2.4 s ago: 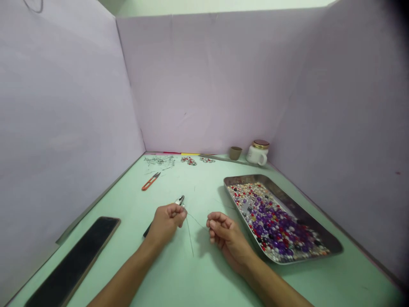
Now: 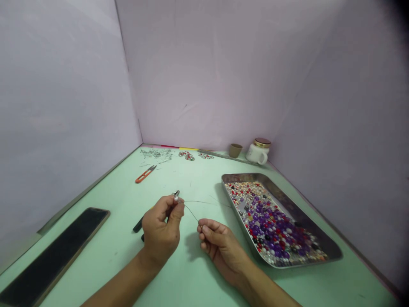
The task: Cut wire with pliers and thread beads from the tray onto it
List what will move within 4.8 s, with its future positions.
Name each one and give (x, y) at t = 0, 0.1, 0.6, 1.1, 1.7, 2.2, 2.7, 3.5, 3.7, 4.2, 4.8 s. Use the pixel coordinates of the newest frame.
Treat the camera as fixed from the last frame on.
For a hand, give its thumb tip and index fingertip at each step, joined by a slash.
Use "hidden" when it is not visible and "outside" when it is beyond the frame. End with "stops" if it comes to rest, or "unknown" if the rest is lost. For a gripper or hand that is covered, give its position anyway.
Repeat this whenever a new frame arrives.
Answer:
thin beaded wire piece: (183, 204) (184, 204) (183, 204) (184, 202) (195, 247) (200, 234) (200, 223) (197, 224) (197, 224) (200, 222) (196, 230)
left hand: (181, 204)/(181, 205) (180, 205)/(181, 206) (180, 204)/(181, 205) (183, 202)/(182, 206) (189, 244)/(192, 245) (186, 204)/(194, 215) (202, 214)/(200, 217) (201, 216)/(198, 223) (201, 217)/(198, 223) (196, 212)/(194, 223) (193, 214)/(190, 226)
right hand: (203, 227)/(201, 223) (202, 227)/(200, 223) (203, 228)/(200, 223) (203, 226)/(200, 222) (206, 222)/(201, 228) (203, 234)/(206, 235) (203, 228)/(204, 228) (198, 232)/(196, 232) (199, 231)/(195, 231) (203, 225)/(200, 228) (197, 235)/(195, 242)

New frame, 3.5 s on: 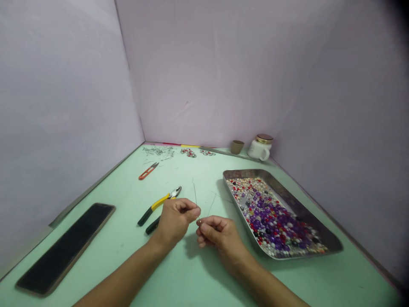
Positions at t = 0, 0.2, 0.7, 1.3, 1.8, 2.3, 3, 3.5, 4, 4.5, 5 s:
thin beaded wire piece: (199, 217) (198, 218) (202, 216) (198, 223) (200, 221) (200, 226) (202, 221) (203, 219) (202, 217) (206, 214) (203, 223)
left hand: (202, 210)/(199, 216) (203, 211)/(200, 217) (198, 207)/(196, 217) (195, 208)/(192, 220) (190, 209)/(188, 218) (202, 216)/(197, 221) (192, 222)/(197, 228) (199, 220)/(199, 227) (198, 217)/(206, 224) (203, 217)/(205, 220) (202, 225)/(200, 228)
right hand: (200, 225)/(198, 226) (201, 224)/(197, 225) (205, 219)/(201, 221) (198, 228)/(197, 235) (201, 224)/(201, 231) (197, 241)/(202, 251) (195, 228)/(201, 237) (202, 221)/(204, 226) (203, 219)/(202, 222) (207, 216)/(207, 220) (206, 225)/(205, 229)

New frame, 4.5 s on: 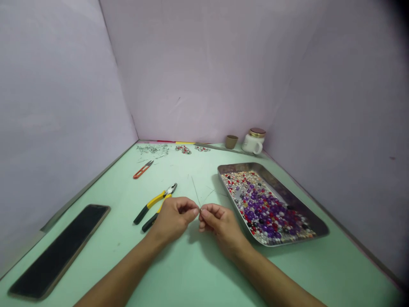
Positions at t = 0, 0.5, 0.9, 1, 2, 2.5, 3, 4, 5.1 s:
thin beaded wire piece: (200, 209) (197, 218) (195, 217) (195, 218) (195, 221) (202, 210) (202, 207) (197, 215) (203, 206)
left hand: (198, 212)/(199, 215) (196, 220)/(195, 222) (197, 211)/(196, 213) (198, 212)/(194, 216) (195, 213)/(193, 217) (199, 211)/(195, 222) (186, 199)/(189, 202) (185, 197)/(190, 194) (195, 208)/(199, 210)
right hand: (201, 211)/(201, 214) (201, 219)/(200, 223) (195, 224)/(197, 228) (194, 226)/(196, 229) (197, 225)/(198, 230) (206, 211)/(204, 214) (202, 210)/(204, 215) (197, 223)/(201, 229) (200, 214)/(203, 214)

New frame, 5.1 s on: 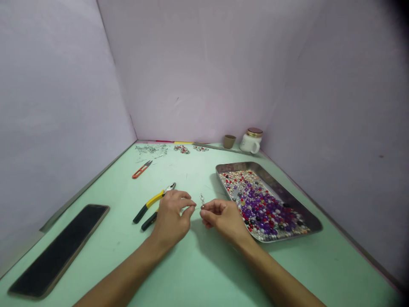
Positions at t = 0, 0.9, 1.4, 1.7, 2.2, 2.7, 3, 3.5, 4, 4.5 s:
thin beaded wire piece: (202, 205) (197, 210) (195, 213) (196, 216) (200, 220) (201, 214) (202, 216) (201, 213) (196, 206) (193, 205)
left hand: (193, 206)/(198, 209) (197, 212)/(197, 217) (195, 214)/(193, 216) (195, 221)/(192, 223) (198, 225)/(196, 228) (197, 216)/(197, 220) (199, 220)/(199, 226) (199, 217)/(197, 219) (196, 208)/(193, 212) (194, 209)/(192, 211)
right hand: (199, 212)/(202, 212) (198, 216)/(199, 216) (200, 217)/(199, 218) (199, 216)/(195, 210) (199, 214)/(204, 215) (207, 200)/(203, 202) (204, 205)/(204, 208) (203, 203)/(202, 205) (233, 179)/(231, 185) (199, 220)/(202, 233)

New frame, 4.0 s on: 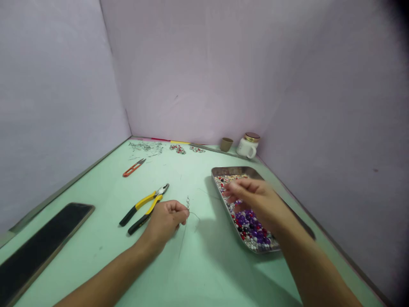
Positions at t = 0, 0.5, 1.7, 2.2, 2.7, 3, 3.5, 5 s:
thin beaded wire piece: (188, 211) (184, 211) (197, 212) (190, 218) (190, 217) (191, 218) (190, 218) (187, 212)
left hand: (188, 214)/(185, 218) (186, 215)/(183, 216) (185, 229)/(187, 233) (185, 229)/(189, 222) (189, 225)/(188, 226) (188, 225)/(189, 228) (190, 221)/(187, 223) (189, 215)/(186, 219)
right hand: (228, 185)/(226, 191) (190, 227)/(192, 241) (193, 212)/(197, 220) (187, 218)/(192, 225) (189, 221)/(190, 217) (190, 223)/(190, 219) (194, 221)/(190, 217) (256, 217)/(248, 211)

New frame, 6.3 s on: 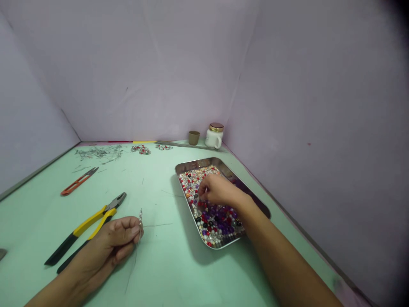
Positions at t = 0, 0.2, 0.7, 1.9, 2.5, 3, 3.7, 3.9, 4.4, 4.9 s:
right hand: (205, 198)/(200, 199) (198, 187)/(196, 186) (217, 171)/(212, 167) (204, 164)/(201, 166) (206, 174)/(202, 175) (211, 184)/(208, 184) (210, 183)/(207, 185) (210, 178)/(206, 179) (213, 209)/(207, 207) (213, 217)/(211, 209)

